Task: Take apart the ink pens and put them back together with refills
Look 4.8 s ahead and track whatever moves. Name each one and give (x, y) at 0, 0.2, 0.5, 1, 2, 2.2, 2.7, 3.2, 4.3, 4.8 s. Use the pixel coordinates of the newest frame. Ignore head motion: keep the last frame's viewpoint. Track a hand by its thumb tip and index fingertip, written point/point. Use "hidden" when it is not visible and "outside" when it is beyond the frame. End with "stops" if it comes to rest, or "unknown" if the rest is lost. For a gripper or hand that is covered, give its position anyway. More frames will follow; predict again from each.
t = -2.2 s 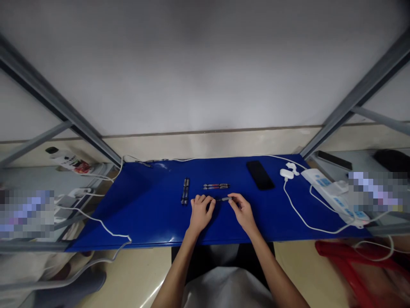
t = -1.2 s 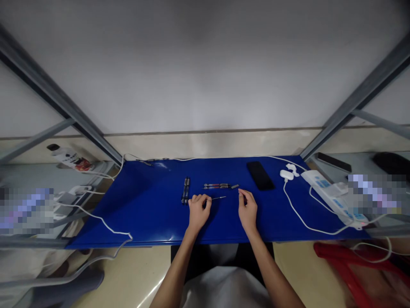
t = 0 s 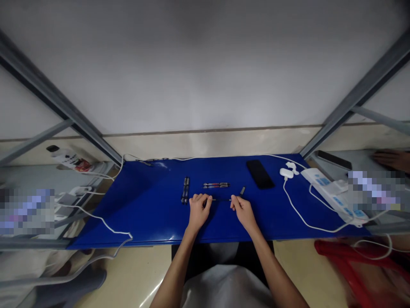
gray pen grip tip: (242, 191) (242, 191) (242, 191) (242, 191) (242, 191) (242, 191) (242, 191) (242, 191) (238, 191) (238, 201)
left hand: (210, 197)/(210, 204) (210, 197)/(210, 204) (210, 197)/(210, 204) (211, 197)/(211, 204) (210, 197)/(211, 204) (210, 197)/(210, 204) (210, 197)/(210, 204) (217, 203)/(215, 205) (214, 200)/(213, 202) (214, 200)/(212, 202)
right hand: (233, 197)/(232, 208) (231, 198)/(228, 201) (231, 198)/(229, 206) (230, 199)/(228, 202) (230, 199)/(227, 199) (230, 198)/(229, 206) (230, 199)/(229, 206) (223, 203)/(223, 210) (241, 196)/(243, 189) (235, 198)/(236, 195)

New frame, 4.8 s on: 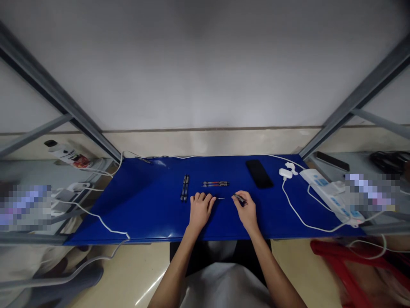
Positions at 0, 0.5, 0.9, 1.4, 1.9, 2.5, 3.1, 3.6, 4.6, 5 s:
black pen barrel: (206, 198) (207, 199) (211, 201) (212, 202) (212, 201) (213, 202) (211, 201) (213, 202) (233, 200) (239, 201)
gray pen grip tip: (240, 198) (234, 200) (231, 202) (229, 204) (227, 202) (226, 202) (223, 202) (226, 202) (223, 206) (226, 208)
left hand: (214, 199)/(212, 200) (215, 199)/(213, 200) (217, 202)/(216, 203) (220, 206)/(223, 200) (217, 203)/(220, 198) (220, 204)/(220, 200) (217, 202)/(217, 203) (220, 205)/(221, 199) (224, 208)/(223, 208) (227, 209)/(224, 209)
right hand: (235, 196)/(236, 194) (229, 201)/(228, 198) (227, 204)/(226, 200) (221, 205)/(222, 208) (226, 202)/(225, 202) (226, 200)/(226, 207) (223, 202)/(223, 204) (226, 201)/(231, 211) (242, 193)/(239, 193) (250, 193)/(244, 204)

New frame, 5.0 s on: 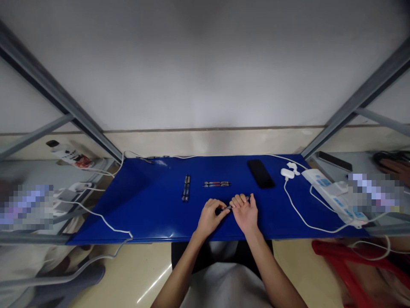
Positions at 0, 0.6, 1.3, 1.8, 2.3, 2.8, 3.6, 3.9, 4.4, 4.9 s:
left hand: (228, 210)/(226, 210) (211, 196)/(213, 204) stops

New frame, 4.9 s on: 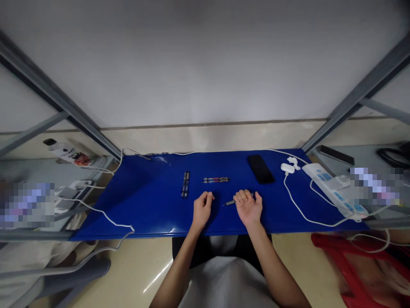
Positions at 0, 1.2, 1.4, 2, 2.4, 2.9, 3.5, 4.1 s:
black pen barrel: (242, 199) (241, 200) (240, 200) (242, 201) (242, 202) (240, 199) (215, 195) (213, 197)
gray pen grip tip: (229, 203) (228, 205) (228, 206) (230, 207) (230, 210) (229, 206) (202, 192) (210, 182)
left hand: (212, 193)/(213, 201) (212, 194)/(214, 201) (212, 194)/(214, 201) (212, 194)/(214, 201) (212, 194)/(214, 202) (230, 209)/(226, 206) (207, 193)/(209, 192) (216, 203)/(216, 199)
right hand: (254, 191)/(252, 200) (252, 190)/(250, 199) (250, 191)/(250, 200) (252, 190)/(250, 199) (250, 191)/(250, 199) (252, 189)/(248, 196) (227, 198)/(220, 201) (215, 212)/(214, 218)

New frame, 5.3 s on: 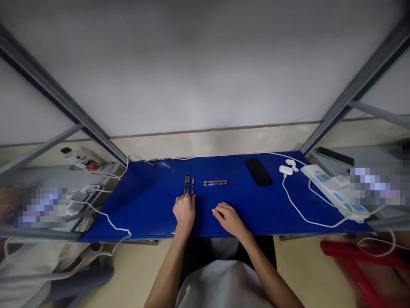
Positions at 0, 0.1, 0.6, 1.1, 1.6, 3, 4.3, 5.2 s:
red ink pen barrel: (219, 184) (219, 184) (219, 184) (219, 184) (219, 184) (225, 193) (222, 200) (216, 206)
gray pen grip tip: (208, 184) (208, 184) (208, 184) (208, 184) (208, 184) (230, 181) (231, 198) (225, 204)
left hand: (192, 195)/(190, 200) (192, 195)/(190, 200) (191, 195)/(188, 200) (191, 194)/(187, 200) (191, 194)/(186, 200) (221, 195)/(225, 195) (223, 202)/(227, 200) (220, 204)/(222, 213)
right hand: (214, 210)/(216, 218) (214, 210)/(216, 218) (215, 209)/(215, 218) (214, 209)/(215, 218) (214, 209)/(215, 218) (224, 197)/(221, 195) (229, 193)/(233, 208) (225, 202)/(225, 211)

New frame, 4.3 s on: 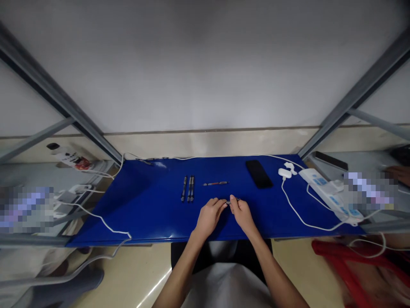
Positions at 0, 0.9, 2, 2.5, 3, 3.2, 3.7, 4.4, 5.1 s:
red ink pen barrel: (224, 203) (218, 210) (210, 202) (206, 201) (204, 201) (205, 201) (205, 202) (203, 199) (203, 199)
gray pen grip tip: (234, 202) (229, 209) (225, 201) (227, 197) (237, 190) (235, 186) (238, 183) stops
left hand: (225, 206)/(228, 203) (222, 208)/(224, 216) (217, 203)/(218, 202) (214, 201)/(213, 204) (210, 200)/(210, 204) (212, 199)/(210, 205) (215, 202)/(211, 206) (209, 197)/(207, 205) (209, 197)/(208, 204)
right hand: (231, 197)/(235, 212) (227, 206)/(227, 215) (228, 199)/(225, 192) (228, 198)/(226, 191) (241, 192)/(241, 192) (240, 192)/(240, 190) (228, 200)/(229, 210) (230, 199)/(228, 203) (231, 197)/(229, 207)

